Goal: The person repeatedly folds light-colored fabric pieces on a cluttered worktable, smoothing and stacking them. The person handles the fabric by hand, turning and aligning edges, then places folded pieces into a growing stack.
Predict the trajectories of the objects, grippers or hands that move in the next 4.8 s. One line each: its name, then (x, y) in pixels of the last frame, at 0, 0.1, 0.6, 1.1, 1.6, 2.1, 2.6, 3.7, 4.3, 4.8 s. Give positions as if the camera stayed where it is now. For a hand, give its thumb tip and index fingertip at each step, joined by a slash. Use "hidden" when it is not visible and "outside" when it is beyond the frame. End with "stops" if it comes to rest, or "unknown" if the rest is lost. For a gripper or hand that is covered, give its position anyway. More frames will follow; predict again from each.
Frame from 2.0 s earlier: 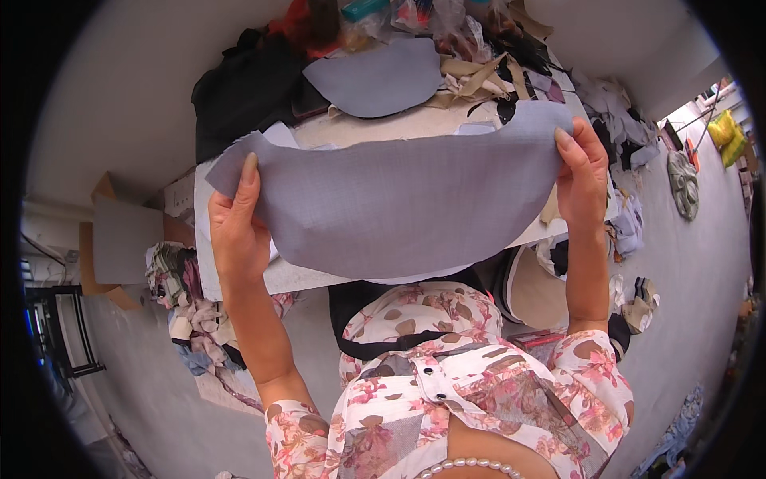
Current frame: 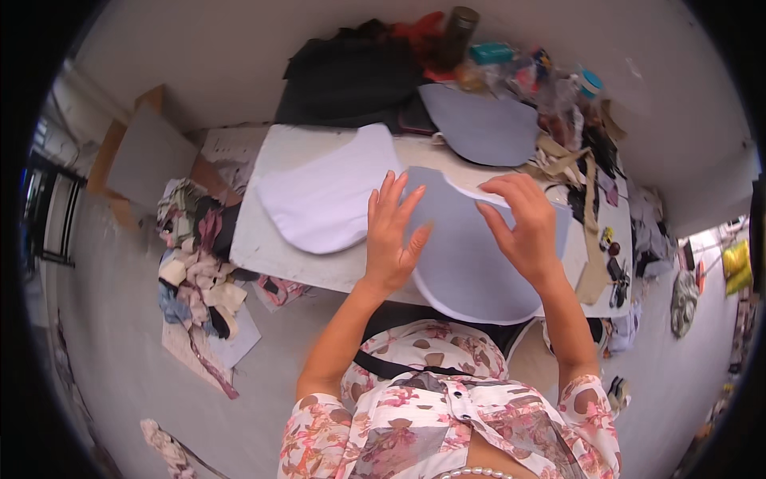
thin white interfacing sheet: (328, 198) (328, 198) (329, 205) (394, 108) (372, 175) (357, 234) (466, 298) (472, 257) stops
left hand: (425, 226)/(415, 189) (324, 222)/(320, 203) (254, 213)/(254, 204) (287, 217)/(269, 202) (343, 154)/(360, 143) (291, 234)/(286, 215) (381, 230)/(378, 228) (413, 199)/(398, 172) (455, 252)/(457, 200) (390, 162)/(394, 154)
right hand: (471, 221)/(477, 192) (359, 219)/(367, 205) (309, 205)/(312, 205) (425, 68)/(411, 71) (405, 189)/(403, 181) (437, 239)/(438, 220) (571, 280)/(578, 272) (548, 229)/(576, 196) (509, 231)/(517, 192) (432, 110)/(438, 108)

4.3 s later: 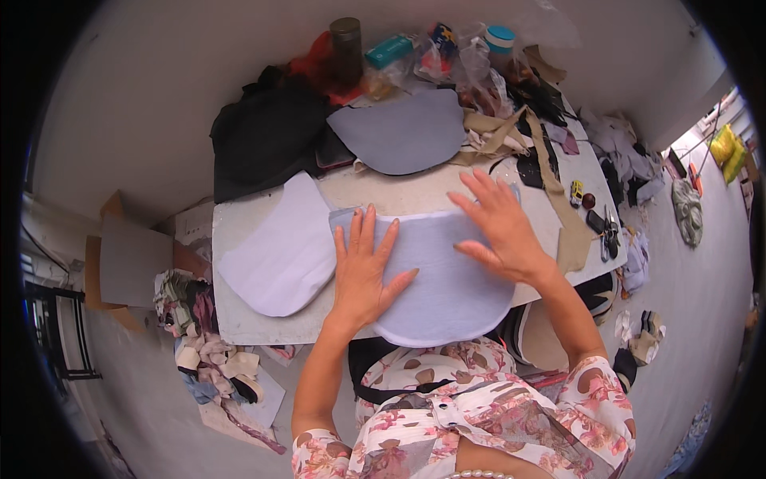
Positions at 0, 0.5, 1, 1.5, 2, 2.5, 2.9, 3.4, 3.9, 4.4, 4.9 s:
grey curved fabric panel: (401, 133) (415, 130) (398, 139) (381, 139) (393, 158) (433, 283) (431, 274) (434, 273) (441, 261) stops
left hand: (410, 273)/(395, 223) (318, 210)/(320, 200) (338, 129)/(346, 137) (320, 119)/(321, 107) (253, 144)/(266, 131) (290, 259)/(301, 238) (333, 228)/(342, 229) (347, 224)/(329, 240) (387, 263)/(373, 216) (343, 254)/(322, 211) (230, 290)/(229, 278)
right hand: (455, 239)/(451, 195) (360, 130)/(365, 125) (356, 131)/(354, 126) (429, 122)/(426, 109) (532, 102)/(521, 94) (570, 198)/(556, 188) (524, 200)/(518, 199) (504, 207)/(515, 202) (438, 257)/(444, 208) (439, 233)/(443, 192) (278, 240)/(280, 226)

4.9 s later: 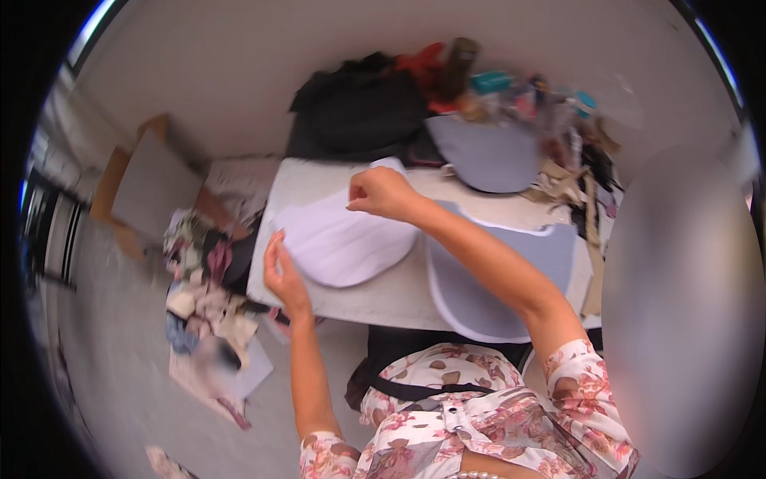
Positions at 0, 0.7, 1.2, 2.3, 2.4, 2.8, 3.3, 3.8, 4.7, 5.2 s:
thin white interfacing sheet: (345, 234) (345, 234) (346, 234) (437, 233) (448, 241) (426, 256) (508, 356) (493, 283) stops
left hand: (281, 246)/(282, 234) (301, 239)/(285, 225) (299, 240)/(282, 227) (393, 180)/(397, 175) (392, 186)/(396, 176) (340, 222)/(354, 197) (392, 286)/(376, 287) (421, 221)/(415, 227) (473, 260)/(467, 217) (475, 264)/(465, 216)
right hand: (352, 212)/(356, 200) (330, 232)/(332, 228) (335, 222)/(337, 221) (418, 258)/(418, 246) (424, 249)/(427, 206) (466, 242)/(461, 219) (598, 317)/(600, 308) (563, 254)/(564, 258) (526, 269)/(539, 228) (523, 211)/(528, 190)

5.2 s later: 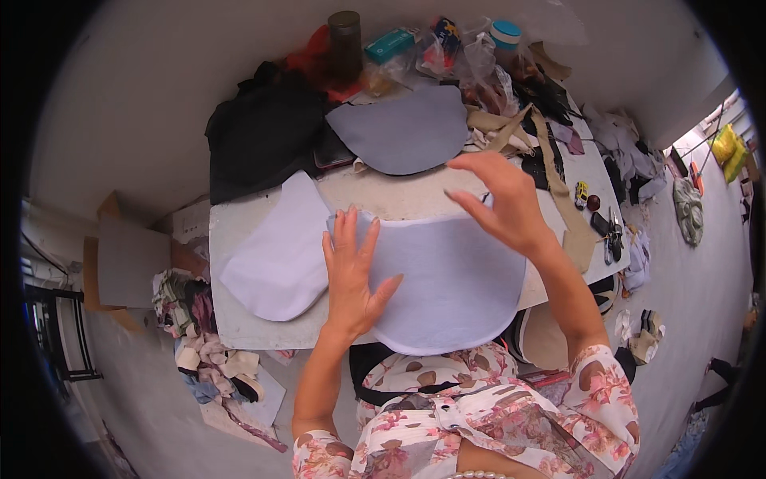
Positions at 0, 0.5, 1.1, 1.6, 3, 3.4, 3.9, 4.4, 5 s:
grey curved fabric panel: (401, 132) (414, 131) (391, 139) (397, 129) (495, 185) (487, 201) (447, 240) (439, 297) (441, 283)
left hand: (400, 274)/(375, 223) (310, 189)/(316, 182) (346, 110)/(345, 112) (291, 129)/(296, 104) (263, 162)/(269, 149) (256, 193)/(269, 170) (236, 222)/(246, 195) (232, 273)/(236, 241) (340, 234)/(344, 241)
right hand: (444, 196)/(446, 167) (358, 129)/(363, 125) (357, 120)/(341, 104) (482, 118)/(482, 103) (589, 133)/(582, 131) (578, 147)/(572, 140) (553, 169)/(557, 158) (597, 209)/(597, 187) (525, 218)/(524, 212)

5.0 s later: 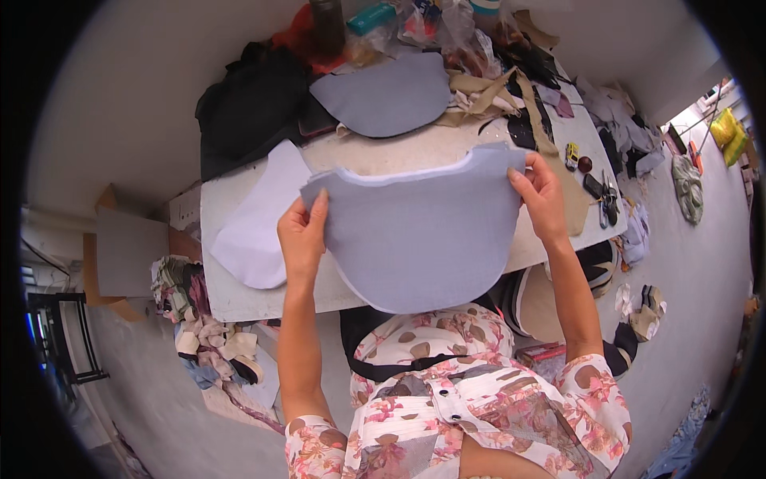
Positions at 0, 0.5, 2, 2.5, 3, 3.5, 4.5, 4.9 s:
grey curved fabric panel: (421, 237) (419, 236) (585, 249) stops
left hand: (321, 195)/(326, 202) (327, 191)/(320, 208) (384, 227)/(372, 174) (341, 221)/(329, 180) (371, 227)/(364, 177) (375, 227)/(370, 177) (375, 231)/(369, 176) (379, 233)/(372, 177)
right hand: (510, 172)/(509, 168) (500, 173)/(509, 173) (407, 215)/(420, 165) (397, 213)/(412, 164) (401, 209)/(416, 161) (407, 214)/(422, 164) (409, 214)/(423, 164) (414, 215)/(425, 164)

